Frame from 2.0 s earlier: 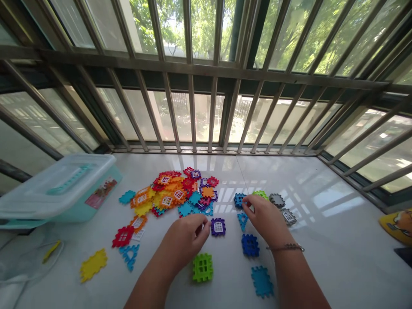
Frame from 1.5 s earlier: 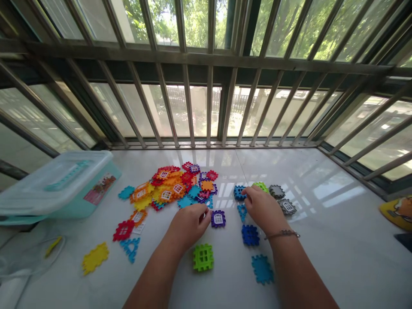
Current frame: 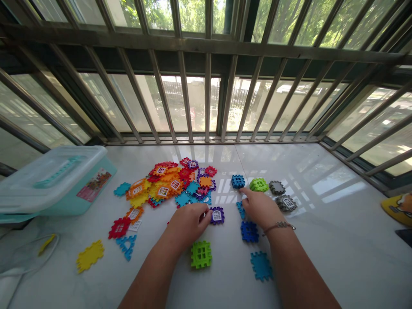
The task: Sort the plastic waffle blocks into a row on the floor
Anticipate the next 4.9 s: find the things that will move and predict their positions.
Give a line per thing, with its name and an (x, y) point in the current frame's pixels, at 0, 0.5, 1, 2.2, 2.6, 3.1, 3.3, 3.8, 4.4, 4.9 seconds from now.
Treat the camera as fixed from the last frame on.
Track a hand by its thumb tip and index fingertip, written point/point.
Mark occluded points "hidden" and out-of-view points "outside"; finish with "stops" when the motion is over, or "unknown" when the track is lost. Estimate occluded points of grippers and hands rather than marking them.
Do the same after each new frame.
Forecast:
right hand: (247, 199)/(241, 191) (258, 191)/(255, 187) (260, 206)/(256, 199) (283, 187)/(280, 184) (275, 192)/(272, 191) unknown

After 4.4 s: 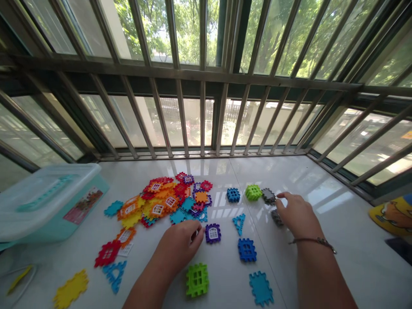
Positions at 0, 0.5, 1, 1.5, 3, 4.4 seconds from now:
right hand: (278, 200)/(277, 198) (263, 198)/(267, 193) (264, 199)/(268, 197) (266, 198)/(272, 199) (267, 202)/(272, 202) (272, 199)/(285, 196)

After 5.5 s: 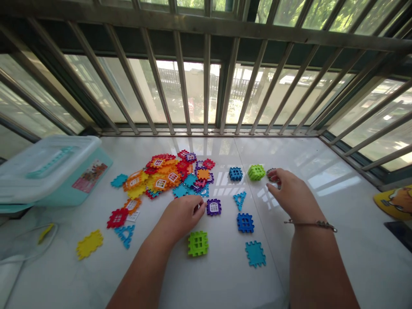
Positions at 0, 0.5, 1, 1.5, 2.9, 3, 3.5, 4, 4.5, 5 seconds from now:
light blue triangle waffle block: (239, 200) (239, 200) (239, 198) (238, 195) (238, 192) stops
right hand: (269, 185)/(269, 179) (250, 198)/(240, 192) (247, 196)/(243, 192) (245, 193)/(242, 191) (242, 203)/(242, 195) (243, 203)/(242, 195) (243, 200)/(240, 195) (239, 196)/(240, 192) (240, 206)/(244, 199) (239, 200)/(235, 187)

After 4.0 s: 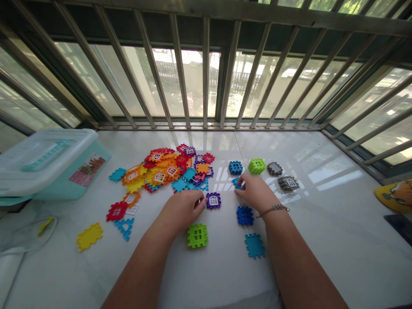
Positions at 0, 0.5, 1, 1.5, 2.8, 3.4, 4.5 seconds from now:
dark blue square waffle block stack: (245, 215) (245, 215) (245, 215) (245, 215) (243, 207) (247, 199) (247, 199)
right hand: (239, 190)/(240, 186) (239, 200)/(244, 193) (239, 194)/(235, 181) (239, 193)/(241, 185) (251, 217)/(245, 202) (260, 224)/(257, 210) (240, 217)/(245, 225)

